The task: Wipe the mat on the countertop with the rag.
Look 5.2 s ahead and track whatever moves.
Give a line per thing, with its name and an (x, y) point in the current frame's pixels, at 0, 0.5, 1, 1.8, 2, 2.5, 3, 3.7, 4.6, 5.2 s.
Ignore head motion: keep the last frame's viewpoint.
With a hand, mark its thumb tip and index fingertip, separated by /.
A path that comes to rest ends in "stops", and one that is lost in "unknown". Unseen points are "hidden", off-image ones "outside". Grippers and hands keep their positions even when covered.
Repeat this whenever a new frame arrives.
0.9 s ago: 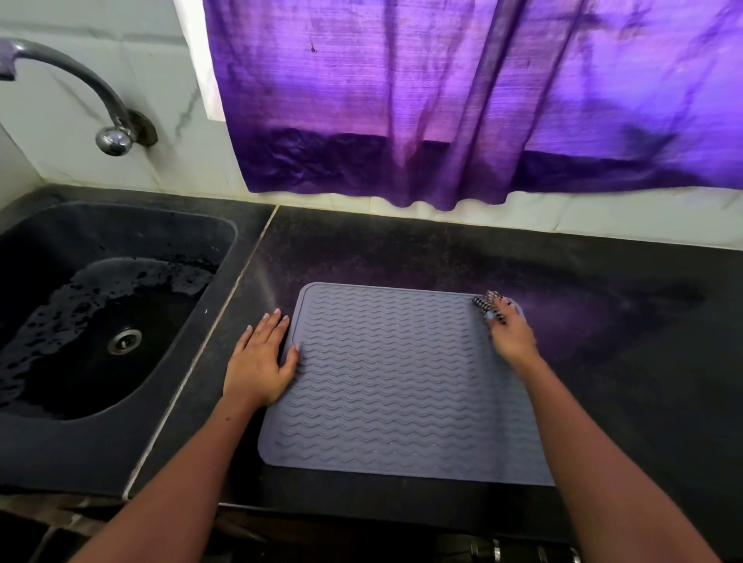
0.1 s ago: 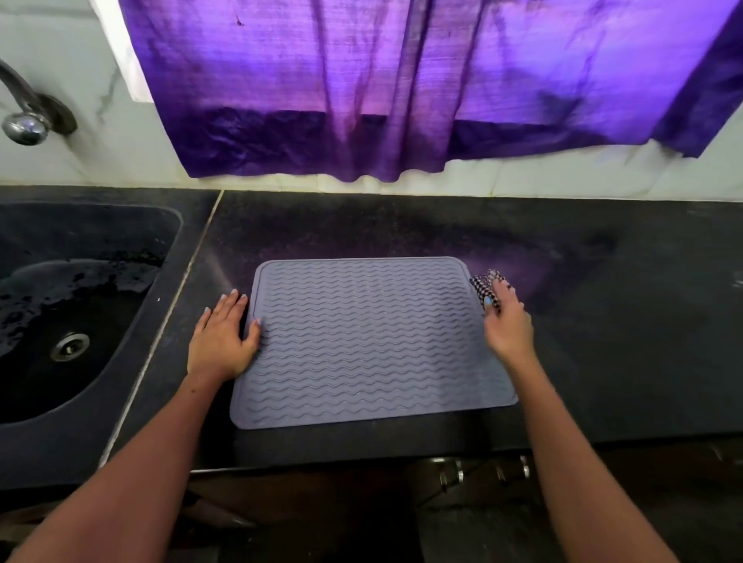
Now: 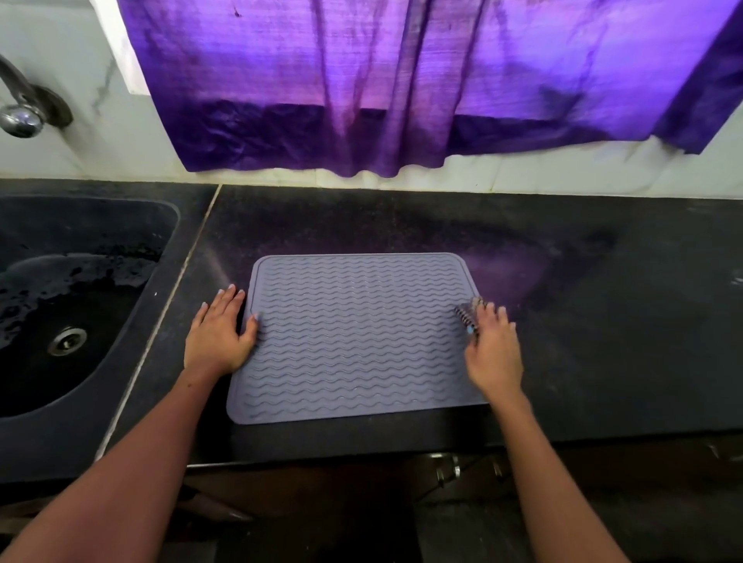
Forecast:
black and white checkered rag: (470, 317) (507, 337) (492, 347) (438, 311) (365, 308) (369, 298) (297, 326) (272, 360) (320, 299) (377, 290)
left hand: (255, 315)/(239, 292) (250, 315)/(238, 302) (253, 346)/(234, 321) (245, 344)/(234, 321) (243, 343)/(234, 319) (243, 342)/(234, 320) (242, 342)/(233, 319) stops
right hand: (475, 335)/(483, 299) (499, 319)/(493, 306) (479, 350)/(482, 329) (437, 286)/(430, 288) (377, 316)/(385, 282) (376, 282)/(374, 277) (319, 334)/(319, 304) (296, 339)/(288, 322) (346, 308)/(343, 272) (395, 297)/(397, 267)

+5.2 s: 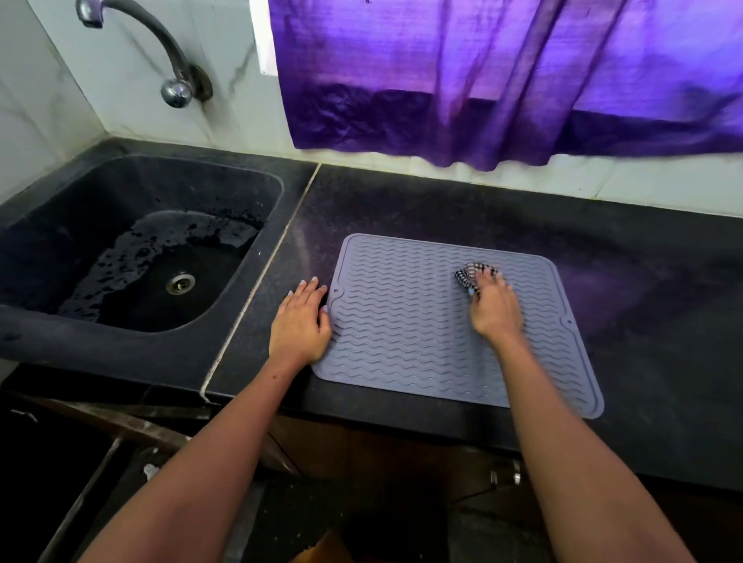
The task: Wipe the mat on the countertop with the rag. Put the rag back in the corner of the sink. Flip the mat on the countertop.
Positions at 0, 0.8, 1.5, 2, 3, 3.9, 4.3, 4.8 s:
black and white checkered rag: (474, 276) (518, 284) (187, 199) (134, 184) (108, 135) (116, 139) stops
left hand: (325, 307)/(322, 286) (325, 307)/(323, 285) (186, 179)/(189, 180) (127, 166)/(138, 176) (103, 146)/(93, 137) (332, 250)/(319, 248) (351, 278)/(328, 282) (357, 277)/(335, 283)
right hand: (478, 290)/(483, 262) (516, 297)/(528, 278) (199, 187)/(202, 192) (152, 190)/(153, 188) (124, 138)/(133, 134) (435, 260)/(439, 260) (547, 307)/(569, 304) (566, 302)/(578, 304)

